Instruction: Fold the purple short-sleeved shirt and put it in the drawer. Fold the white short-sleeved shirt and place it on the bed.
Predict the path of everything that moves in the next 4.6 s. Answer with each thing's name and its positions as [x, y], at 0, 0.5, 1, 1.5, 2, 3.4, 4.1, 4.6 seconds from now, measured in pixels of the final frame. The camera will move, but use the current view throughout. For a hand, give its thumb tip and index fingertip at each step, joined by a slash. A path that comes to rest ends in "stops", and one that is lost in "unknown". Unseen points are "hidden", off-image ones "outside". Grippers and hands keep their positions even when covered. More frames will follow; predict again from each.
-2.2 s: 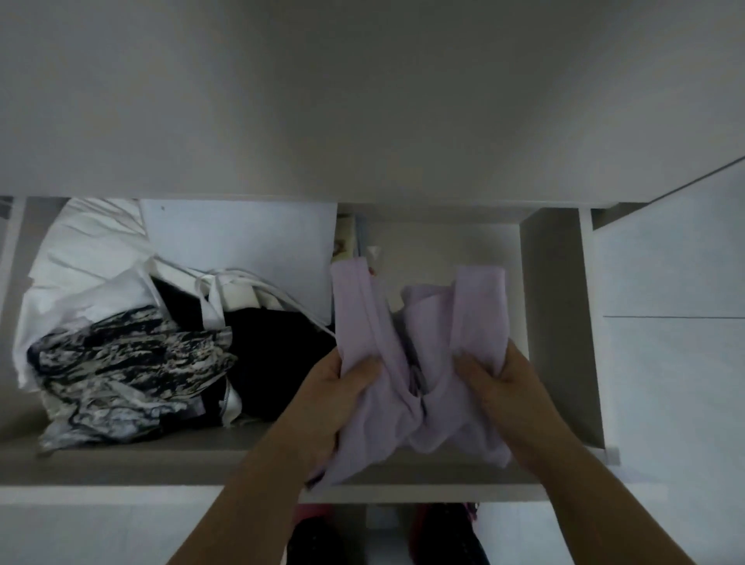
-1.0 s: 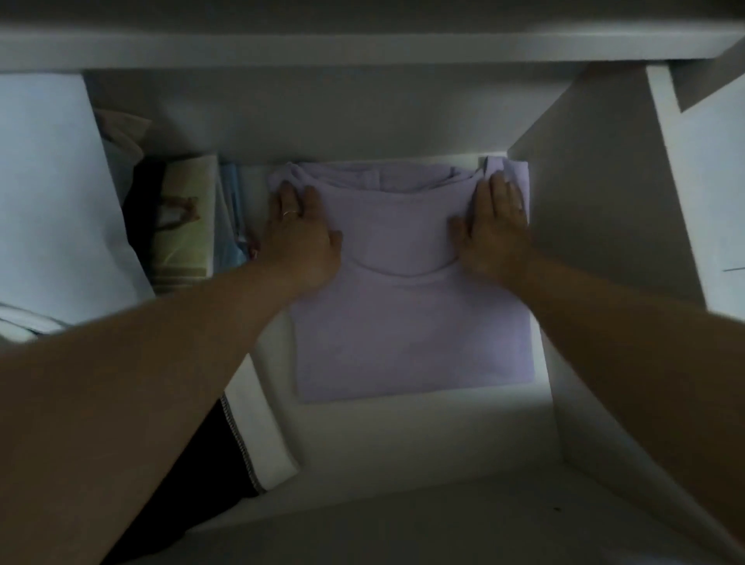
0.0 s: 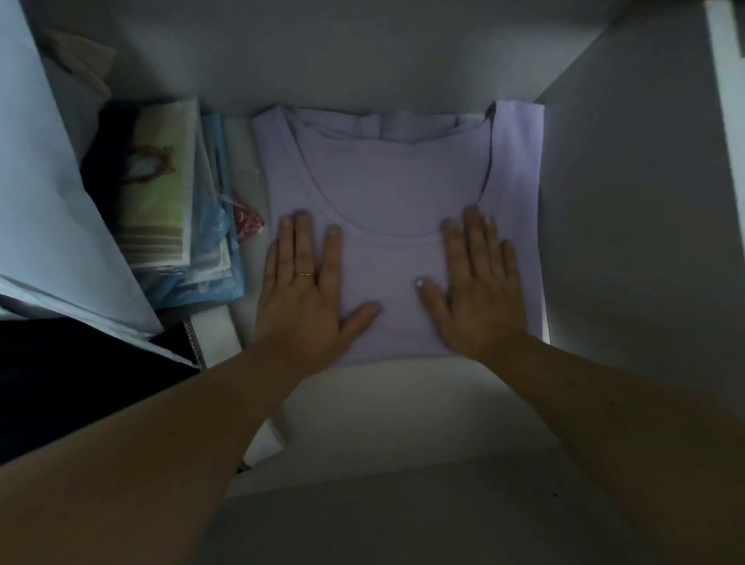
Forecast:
purple short-sleeved shirt: [402, 239] [409, 240] [386, 243] [386, 243] hidden hidden hidden hidden
wide white drawer: [326, 443] [326, 443] outside outside outside hidden hidden hidden
left hand: [378, 300]/[331, 232] [363, 348]/[355, 276] outside outside outside unknown
right hand: [417, 278]/[443, 219] [458, 326]/[475, 266] outside [419, 404]/[423, 366] [290, 235]/[359, 42] unknown

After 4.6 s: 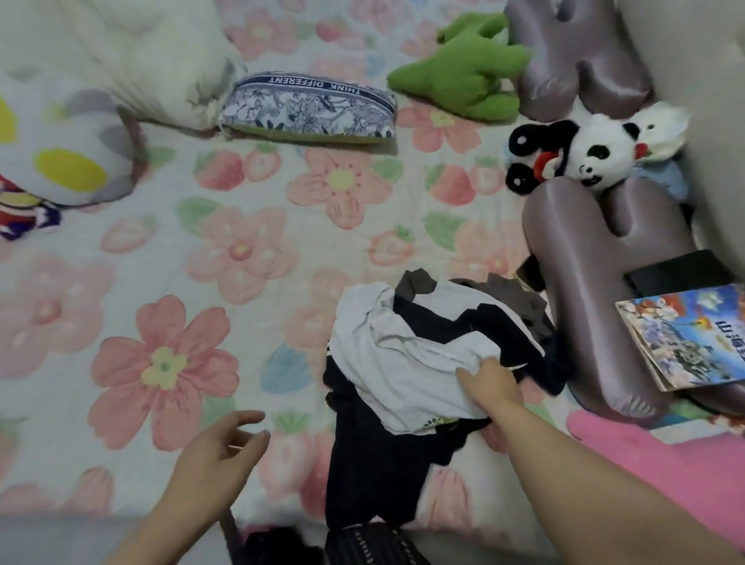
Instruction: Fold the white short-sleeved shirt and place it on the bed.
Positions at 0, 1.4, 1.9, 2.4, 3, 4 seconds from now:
white short-sleeved shirt with green print: [402, 367] outside outside outside outside outside
left hand: [269, 436]/[274, 423] outside outside outside outside outside
right hand: [462, 367]/[482, 367] outside outside outside outside outside

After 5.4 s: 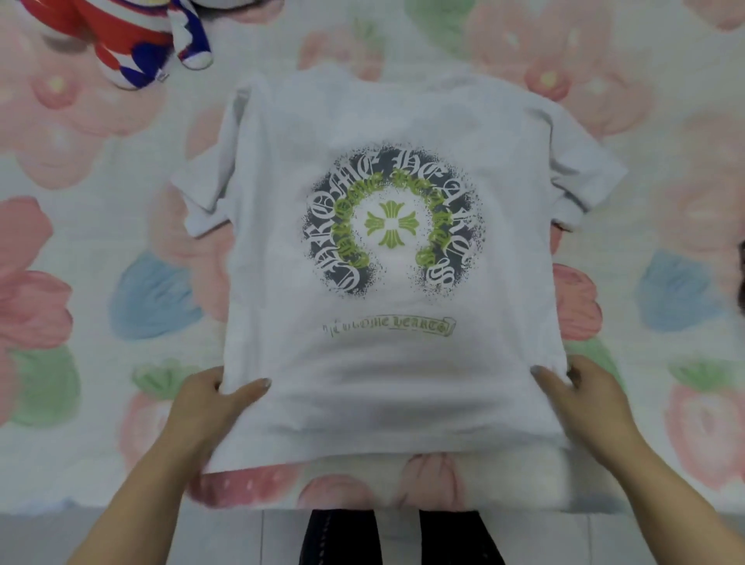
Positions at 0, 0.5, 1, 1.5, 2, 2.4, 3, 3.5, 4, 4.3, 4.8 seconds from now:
white short-sleeved shirt with green print: [393, 268] [394, 286] [396, 279] [393, 269] [385, 264] [377, 260] [344, 252] [426, 284] [423, 289] [419, 296] [425, 289]
left hand: [265, 382]/[253, 382] [392, 290]/[387, 251] [236, 174]/[161, 147] [348, 154]/[337, 108] [163, 182]/[99, 197] [87, 221]/[71, 224] [258, 356]/[238, 327] [372, 378]/[348, 336] [364, 379]/[348, 343] [370, 435]/[341, 397] [301, 353]/[295, 328]
right hand: [534, 369]/[540, 373] [404, 282]/[410, 247] [570, 171]/[609, 171] [423, 155]/[436, 107] [413, 149]/[435, 97] [274, 189]/[278, 153] [192, 135]/[172, 112] [465, 113]/[442, 123] [393, 151]/[398, 109] [331, 233]/[318, 189] [346, 448]/[333, 401]

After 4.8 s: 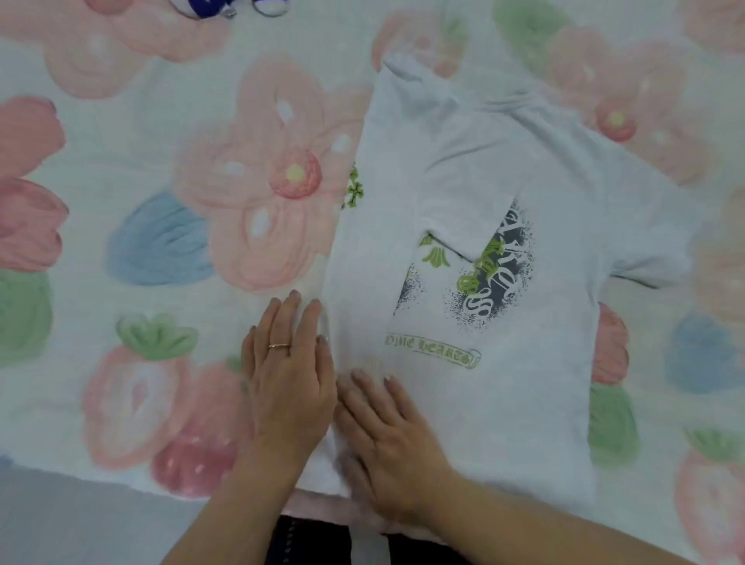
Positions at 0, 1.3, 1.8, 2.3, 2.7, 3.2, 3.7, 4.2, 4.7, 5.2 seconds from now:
white short-sleeved shirt with green print: [460, 297] [531, 281] [428, 279] [442, 287] [432, 268] [424, 286] [421, 303] [459, 212] [447, 188] [441, 130]
left hand: [316, 337]/[310, 310] [624, 159]/[613, 166] [478, 140]/[477, 113] [444, 132]/[439, 63] [456, 292]/[436, 260] [411, 370]/[396, 324] [342, 367]/[304, 328] [359, 197]/[352, 157] [380, 195]/[323, 156] [468, 151]/[467, 134]
right hand: [340, 453]/[332, 398] [558, 410]/[568, 392] unknown

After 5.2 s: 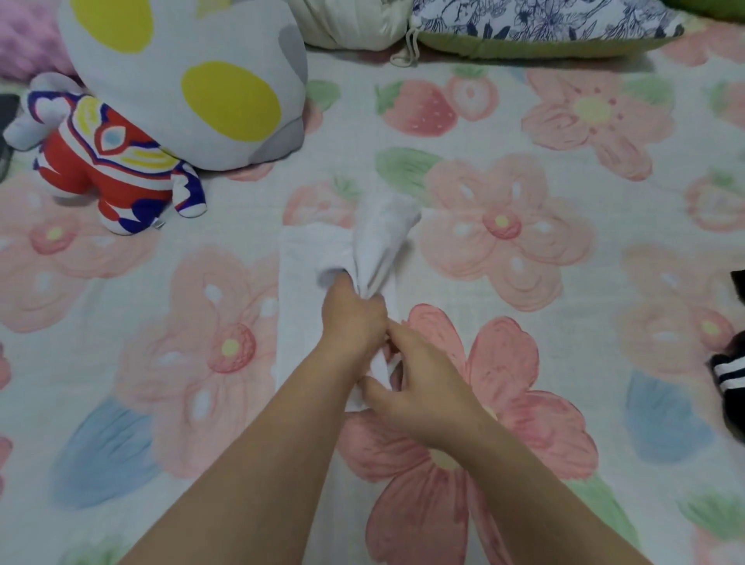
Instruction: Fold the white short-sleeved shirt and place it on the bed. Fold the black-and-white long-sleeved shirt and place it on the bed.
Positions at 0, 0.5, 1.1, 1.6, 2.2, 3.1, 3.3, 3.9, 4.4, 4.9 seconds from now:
white short-sleeved shirt with green print: [343, 291] [383, 325] [309, 419] [340, 405] [333, 387] [305, 422] [319, 415] outside outside outside
left hand: [375, 298]/[371, 283] [309, 310]/[311, 268] [259, 430]/[252, 463] [272, 307]/[265, 316] [265, 296]/[266, 322] [269, 385]/[242, 400] [289, 337]/[250, 345] outside [25, 416]/outside [270, 412]/[263, 386]
right hand: [358, 371]/[356, 331] [482, 331]/[512, 285] [455, 411]/[475, 427] [439, 309]/[439, 316] [450, 292]/[453, 303] [466, 357]/[488, 371] [435, 325]/[459, 331] [130, 291]/[139, 283] [52, 399]/[64, 342] [344, 396]/[339, 380]

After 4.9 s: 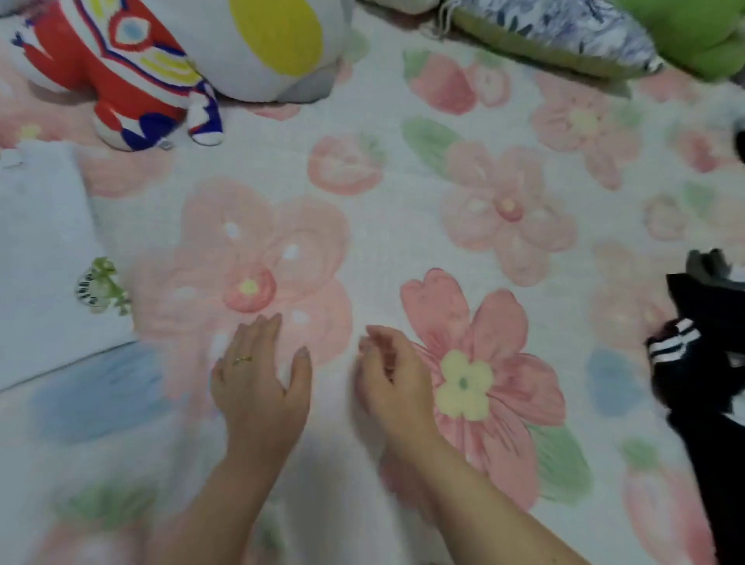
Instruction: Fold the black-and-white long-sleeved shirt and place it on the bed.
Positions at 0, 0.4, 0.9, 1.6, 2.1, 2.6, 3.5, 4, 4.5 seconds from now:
left hand: [303, 351]/[279, 330] [595, 410]/[551, 363] [621, 418]/[598, 371] outside unknown
right hand: [364, 345]/[358, 329] [695, 412]/[696, 399] [696, 412]/[707, 415] outside unknown

